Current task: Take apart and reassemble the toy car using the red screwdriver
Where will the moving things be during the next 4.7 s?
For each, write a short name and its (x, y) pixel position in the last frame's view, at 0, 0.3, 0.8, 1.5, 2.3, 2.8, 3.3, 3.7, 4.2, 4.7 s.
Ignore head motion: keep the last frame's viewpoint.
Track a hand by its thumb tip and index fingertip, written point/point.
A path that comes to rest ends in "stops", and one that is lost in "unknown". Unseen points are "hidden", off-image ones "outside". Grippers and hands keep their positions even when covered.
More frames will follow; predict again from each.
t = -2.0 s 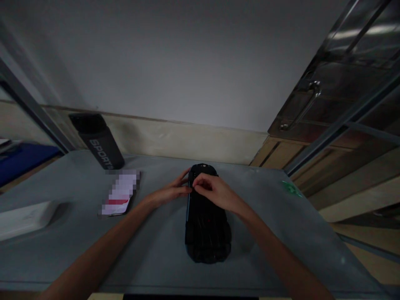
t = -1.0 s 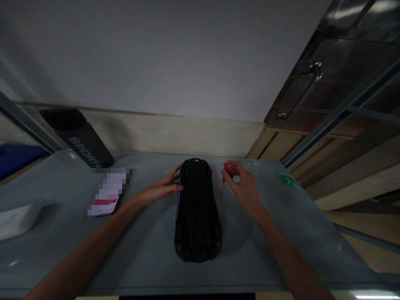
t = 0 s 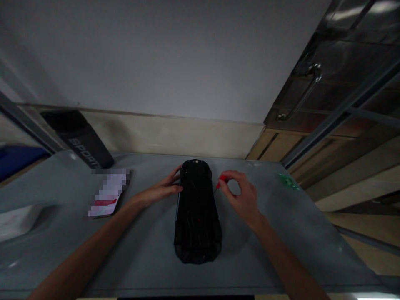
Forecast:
left hand: (183, 189)/(184, 165) (183, 189)/(184, 164) (182, 189)/(184, 164) (183, 189)/(184, 164) (183, 188)/(186, 163) (176, 174)/(178, 162) (182, 176)/(183, 167) (187, 188)/(192, 179) stops
right hand: (221, 180)/(220, 176) (220, 180)/(220, 176) (219, 182)/(219, 179) (219, 181)/(210, 172) (218, 183)/(210, 178) (219, 184)/(210, 175) (219, 184)/(209, 174) (218, 182)/(211, 177) stops

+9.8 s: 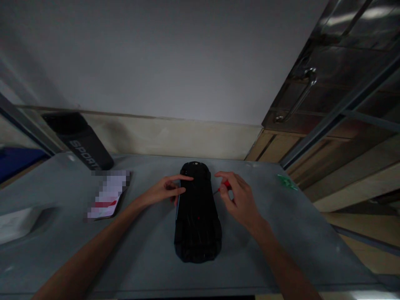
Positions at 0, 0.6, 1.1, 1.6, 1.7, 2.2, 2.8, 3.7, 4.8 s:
small red screwdriver: (224, 185) (224, 186) (225, 185) (222, 184) (223, 185) (226, 184) (190, 182) (177, 180) hidden
left hand: (186, 190)/(192, 181) (187, 190)/(192, 181) (187, 190)/(192, 181) (186, 190)/(192, 181) (186, 190)/(192, 181) (185, 188)/(192, 181) (184, 186)/(192, 181) (183, 188)/(184, 193) (184, 188)/(180, 197)
right hand: (222, 185)/(214, 179) (219, 182)/(213, 181) (220, 183)/(213, 180) (220, 183)/(211, 178) (220, 183)/(212, 179) (218, 179)/(214, 179) (179, 182)/(184, 189) (176, 181)/(177, 183) (174, 183)/(175, 182)

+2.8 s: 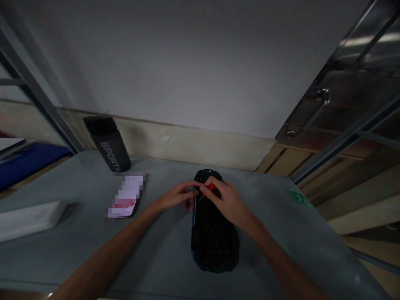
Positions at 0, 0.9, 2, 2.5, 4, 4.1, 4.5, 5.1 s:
small red screwdriver: (209, 188) (196, 185) hidden hidden hidden hidden hidden hidden
left hand: (200, 192)/(206, 188) (198, 193)/(198, 199) (200, 194)/(195, 202) unknown
right hand: (200, 187)/(203, 195) (196, 187)/(195, 188) stops

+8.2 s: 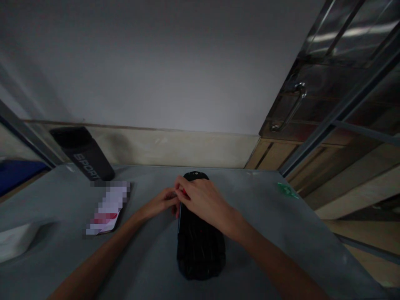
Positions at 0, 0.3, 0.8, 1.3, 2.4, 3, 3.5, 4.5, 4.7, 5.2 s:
small red screwdriver: (181, 188) (207, 181) (220, 199) hidden hidden hidden hidden hidden hidden hidden
left hand: (186, 198)/(183, 206) (186, 198)/(193, 192) (185, 197)/(193, 190) (176, 186)/(176, 188) (177, 199)/(177, 198) stops
right hand: (178, 191)/(176, 190) (199, 175)/(203, 182) (216, 193)/(216, 198) (215, 192)/(214, 192) stops

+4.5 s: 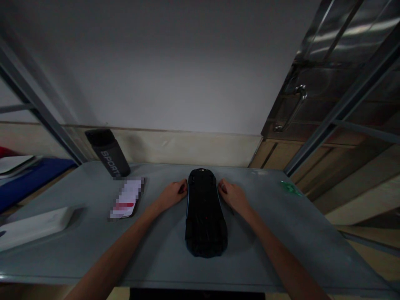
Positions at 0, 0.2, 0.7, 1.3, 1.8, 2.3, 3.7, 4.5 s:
left hand: (185, 192)/(185, 192) (184, 192)/(185, 192) (184, 192)/(185, 192) (184, 192)/(185, 192) (185, 192)/(185, 192) (184, 192)/(185, 192) (215, 204)/(220, 194) (217, 210)/(218, 200)
right hand: (219, 187)/(219, 188) (219, 187)/(218, 188) (219, 187)/(219, 188) (219, 188)/(219, 188) (219, 187)/(219, 188) (219, 187)/(218, 188) (227, 181)/(227, 176) (220, 184)/(222, 182)

